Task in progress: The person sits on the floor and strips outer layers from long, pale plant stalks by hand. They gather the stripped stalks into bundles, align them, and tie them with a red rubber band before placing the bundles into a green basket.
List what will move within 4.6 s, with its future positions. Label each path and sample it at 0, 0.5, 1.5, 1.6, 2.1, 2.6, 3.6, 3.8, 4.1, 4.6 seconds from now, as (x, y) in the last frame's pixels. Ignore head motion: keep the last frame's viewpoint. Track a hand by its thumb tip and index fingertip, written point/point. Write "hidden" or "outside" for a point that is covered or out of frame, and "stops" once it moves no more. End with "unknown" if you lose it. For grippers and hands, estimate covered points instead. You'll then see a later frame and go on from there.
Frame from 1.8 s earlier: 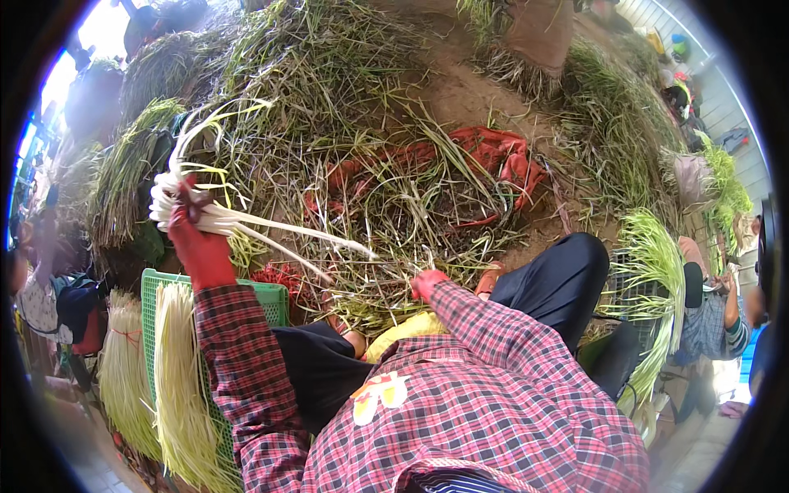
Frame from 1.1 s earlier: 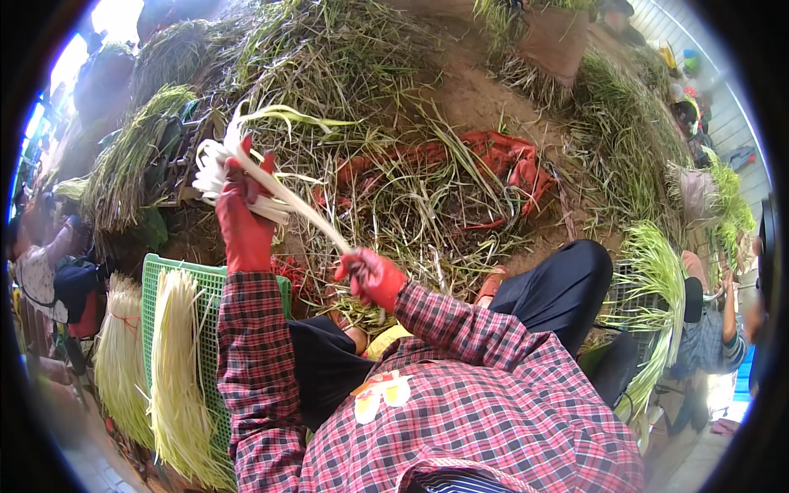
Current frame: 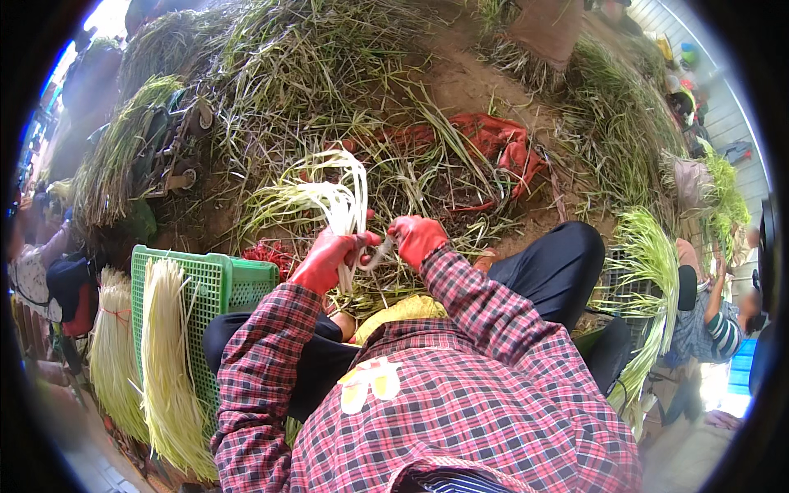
bundle of pale stripped stalks: (335, 207) (315, 202) (312, 194) (312, 194) (283, 185) (276, 194) (290, 190) (269, 179) (269, 184) (294, 197)
left hand: (364, 237)/(369, 215) (337, 209)/(334, 191) (337, 202)/(336, 184) (336, 201)/(334, 184) (300, 185)/(306, 174) (286, 183)/(282, 163) (303, 186)/(301, 166) (281, 177)/(283, 161) (293, 179)/(288, 161) (317, 201)/(318, 189)
right hand: (402, 231)/(396, 231) (384, 240)/(368, 240) (377, 247)/(362, 249) (362, 252)/(354, 256) (378, 275)/(372, 291) (354, 252)/(341, 233) (376, 229)/(366, 249) (372, 283)/(379, 284) (371, 222)/(354, 215) (360, 222)/(346, 229)

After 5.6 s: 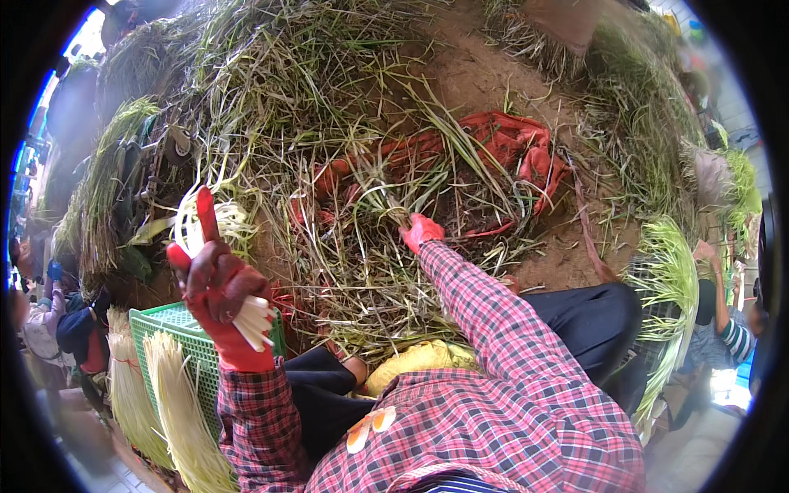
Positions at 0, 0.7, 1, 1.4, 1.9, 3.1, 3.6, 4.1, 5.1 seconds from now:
bundle of pale stripped stalks: (207, 240) (297, 249) (284, 254) (198, 282) (172, 297) (219, 279) (190, 284) (197, 282) (228, 256)
small bunch of unpeeled stalks: (390, 200) (384, 254) (371, 250) (318, 255) (265, 286) (298, 312) (313, 316) (294, 307) hidden
left hand: (167, 248)/(211, 190) (348, 256)/(359, 245) (345, 266)/(343, 247) (221, 256)/(214, 229) (195, 269)/(188, 228) (206, 252)/(214, 218) (168, 260)/(167, 231) (174, 257)/(172, 230) (199, 252)/(227, 211)
right hand: (400, 223)/(415, 214) (413, 273)/(387, 277) (364, 275)/(358, 273) (405, 263)/(407, 260) (428, 247)/(420, 245) (372, 347)/(375, 350) (414, 348)/(424, 348) (407, 295)/(391, 279) (403, 198)/(409, 197)

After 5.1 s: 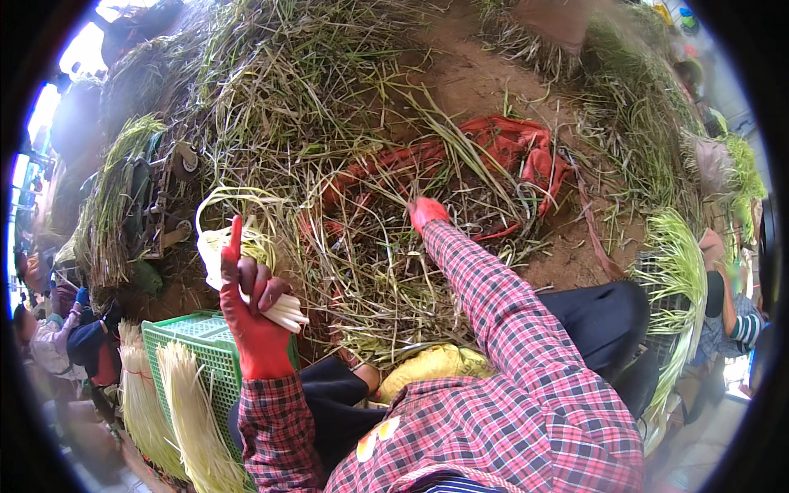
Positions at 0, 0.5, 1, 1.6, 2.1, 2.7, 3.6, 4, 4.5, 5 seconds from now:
bundle of pale stripped stalks: (240, 265) (292, 271) (288, 283) (251, 294) (231, 293) (190, 297) (223, 283) (285, 266) (236, 247) (238, 233)
long pale stalk: (397, 197) (378, 210) (325, 266) (321, 268) (297, 299) (293, 283) (290, 300) (315, 263) hidden hidden
left hand: (212, 262)/(238, 222) (311, 260)/(324, 241) (333, 284)/(327, 270) (280, 280)/(269, 254) (261, 287)/(257, 253) (199, 278)/(186, 250) (226, 261)/(213, 233) (312, 262)/(317, 242) (217, 229)/(205, 211) (168, 250)/(203, 203)
right hand: (410, 206)/(416, 205) (397, 251)/(395, 250) (355, 302)/(351, 293) (408, 260)/(406, 260) (398, 267)/(395, 224) (409, 298)/(409, 304) (348, 366)/(333, 352) (344, 303)/(345, 308) (380, 290)/(370, 286) (485, 174)/(488, 176)

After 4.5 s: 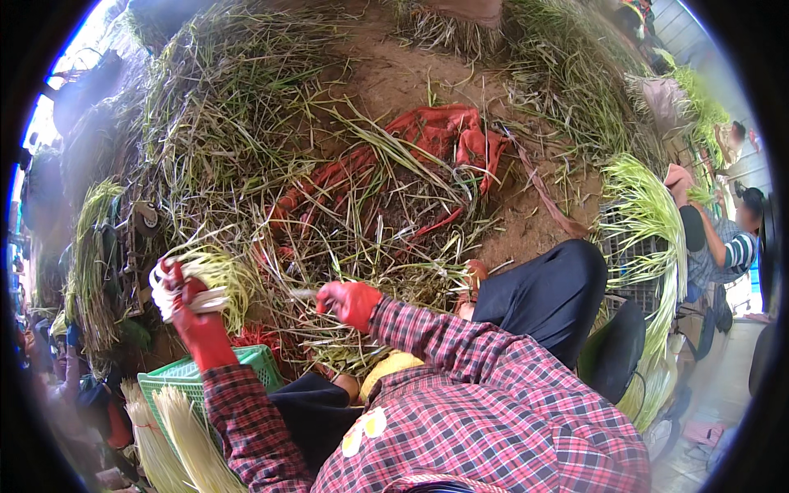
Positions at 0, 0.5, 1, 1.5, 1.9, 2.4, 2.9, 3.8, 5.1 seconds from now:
bundle of pale stripped stalks: (195, 290) (188, 277) (180, 286) (252, 314) (264, 313) (264, 307) (196, 342) (195, 353) (216, 325)
long green leafy stalks: (397, 150) (386, 146) (337, 187) (331, 242) (325, 274) (299, 293) (296, 313) (256, 297) hidden
left hand: (175, 277)/(163, 263) (136, 303)/(154, 258) (148, 321)/(150, 271) (276, 306)/(283, 281) (307, 311)/(305, 294) (306, 307)/(307, 299) (202, 319)/(204, 310) (194, 323)/(189, 315) (226, 315)/(239, 297)
right hand: (330, 302)/(320, 300) (421, 167)/(427, 169) (356, 218)/(346, 223) (354, 297)/(345, 287) (343, 314)/(347, 307) (333, 311)/(328, 309) (445, 259)/(451, 253) (459, 223)/(456, 220) (361, 300)/(366, 298)

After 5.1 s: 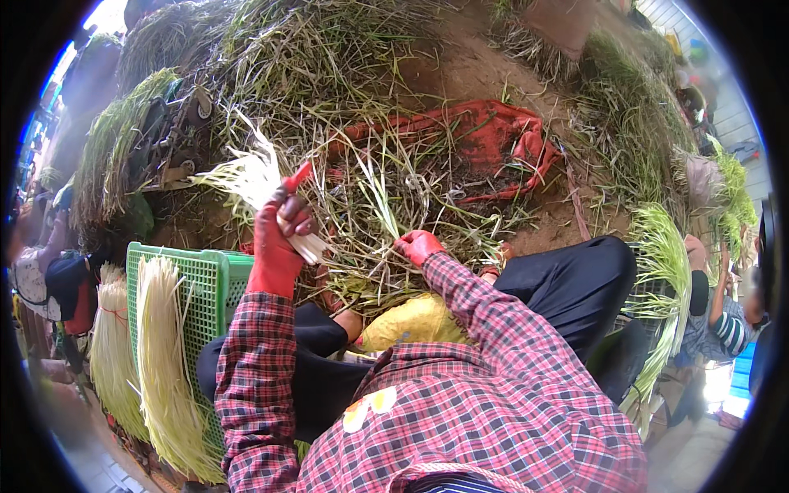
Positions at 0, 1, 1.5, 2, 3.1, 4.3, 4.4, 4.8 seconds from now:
bundle of pale stripped stalks: (263, 187) (311, 210) (247, 199) (249, 206) (213, 176) (294, 201) (299, 198) (328, 200)
pale green leafy stalk: (382, 203) (345, 202) (359, 206) (338, 218) hidden hidden hidden hidden
thin unpeeled stalk: hidden hidden hidden hidden (414, 186) (381, 204) (377, 206) (365, 214)
left hand: (279, 180)/(300, 170) (346, 235)/(351, 227) (273, 184)/(270, 175) (269, 180)/(264, 168) (230, 155)/(228, 133) (330, 209)/(335, 197) (336, 217)/(341, 205) (356, 221)/(362, 224)
right hand: (393, 242)/(397, 244) (351, 220)/(338, 225) (445, 207)/(436, 207) (409, 211)/(394, 204) (420, 208)/(425, 218) (383, 250)/(384, 242) (383, 255)/(384, 246) (368, 253)/(361, 249)

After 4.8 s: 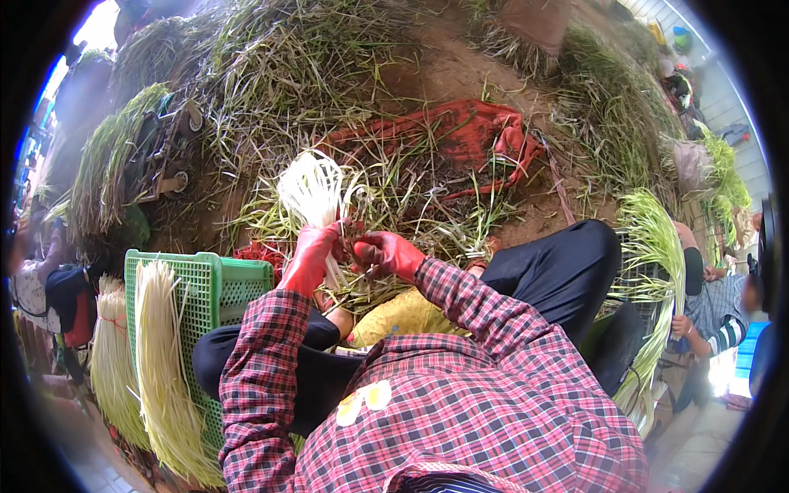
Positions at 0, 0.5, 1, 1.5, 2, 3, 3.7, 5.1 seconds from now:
bundle of pale stripped stalks: (313, 201) (302, 195) (275, 192) (147, 209) (180, 217) (235, 179) (306, 166) (265, 141)
thin unpeeled stalk: (349, 212) (335, 212) (340, 215) (219, 113) hidden hidden hidden hidden
clump of leaf peelings: hidden hidden (395, 251) (395, 251) (392, 239) (314, 39) hidden hidden
left hand: (340, 219)/(346, 222) (330, 208)/(340, 207) (303, 184)/(299, 175) (120, 204)/(109, 171) (152, 215)/(132, 177) (246, 151)/(241, 137) (338, 157)/(335, 149) (271, 120)/(259, 99)
right hand: (353, 248)/(347, 246) (345, 220)/(342, 228) (384, 199)/(370, 200) (489, 201)/(481, 199) (393, 286)/(397, 253) (367, 104)/(363, 100) (369, 206)/(367, 215) (359, 198)/(352, 196)

